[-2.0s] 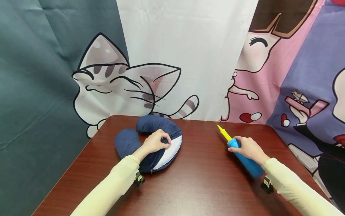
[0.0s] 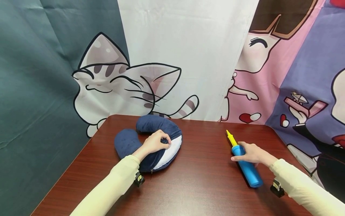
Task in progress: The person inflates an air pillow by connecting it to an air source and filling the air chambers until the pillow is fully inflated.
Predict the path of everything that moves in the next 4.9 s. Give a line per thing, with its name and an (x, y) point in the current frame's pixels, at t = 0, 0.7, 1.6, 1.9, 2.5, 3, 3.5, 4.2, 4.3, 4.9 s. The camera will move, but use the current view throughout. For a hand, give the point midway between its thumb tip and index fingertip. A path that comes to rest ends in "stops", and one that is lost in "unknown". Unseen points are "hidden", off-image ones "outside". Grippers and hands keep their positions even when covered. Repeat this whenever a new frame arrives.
right hand: (237, 151) (237, 151) (223, 137) (209, 136) (185, 141) (178, 145) (174, 143) (173, 147) stops

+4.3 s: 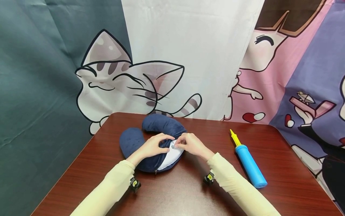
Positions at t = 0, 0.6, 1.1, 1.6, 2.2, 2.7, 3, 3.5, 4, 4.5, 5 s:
navy U-shaped neck pillow: (163, 145) (163, 144) (164, 144) (164, 144) (167, 143) (169, 143) (170, 142) stops
left hand: (171, 145) (171, 146) (171, 147) (172, 146) (176, 143) (179, 142) (180, 142) (170, 142) (167, 154) (168, 155) (170, 152)
right hand: (175, 147) (175, 148) (175, 150) (176, 149) (180, 144) (181, 142) (182, 141) (184, 139) (183, 138) (182, 136) (185, 135)

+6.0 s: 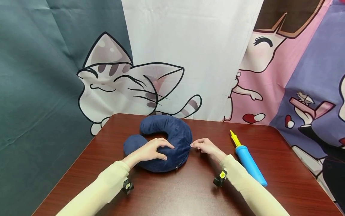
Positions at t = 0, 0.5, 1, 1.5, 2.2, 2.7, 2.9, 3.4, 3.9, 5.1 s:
right hand: (191, 146) (190, 148) (189, 147) (191, 146) (183, 170) (180, 169) (181, 169) (186, 168) (190, 161) (194, 147)

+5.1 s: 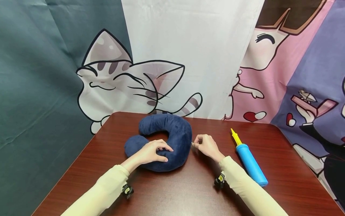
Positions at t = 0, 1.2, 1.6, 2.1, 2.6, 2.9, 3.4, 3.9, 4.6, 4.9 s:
left hand: (170, 157) (167, 150) (178, 149) (178, 150) stops
right hand: (194, 146) (192, 156) (192, 155) (193, 155) (195, 146) (197, 143) (197, 137) (197, 133) (194, 129) (192, 128)

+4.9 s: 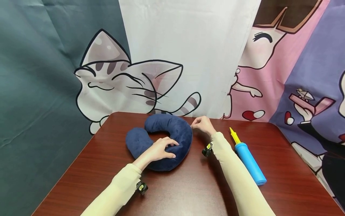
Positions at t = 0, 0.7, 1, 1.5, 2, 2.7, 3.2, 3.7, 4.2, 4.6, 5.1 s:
navy U-shaped neck pillow: (174, 142) (174, 141) (173, 140) (174, 140) (173, 140) (174, 140) (176, 139) (177, 138) (179, 136) (180, 134) (181, 132)
left hand: (176, 151) (177, 152) (176, 149) (165, 143) (152, 145) (144, 146) (150, 149) (157, 151) (163, 151) (168, 151) (172, 151)
right hand: (191, 127) (192, 128) (193, 125) (194, 126) (191, 132) (193, 138) (196, 138) stops

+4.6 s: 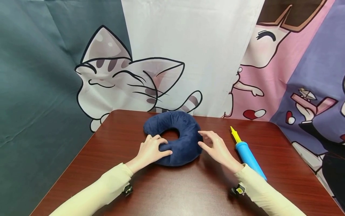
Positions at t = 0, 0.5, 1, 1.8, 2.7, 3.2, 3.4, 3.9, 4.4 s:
navy U-shaped neck pillow: (182, 133) (182, 131) (184, 130) (185, 129) (183, 128) (178, 127) (177, 127) (175, 128) (173, 128)
left hand: (169, 150) (173, 150) (176, 150) (179, 150) (166, 138) (161, 135) (159, 133) (156, 131) (155, 131)
right hand: (198, 139) (199, 138) (198, 137) (196, 141) (191, 148) (191, 147) (192, 145) (193, 141) (193, 138)

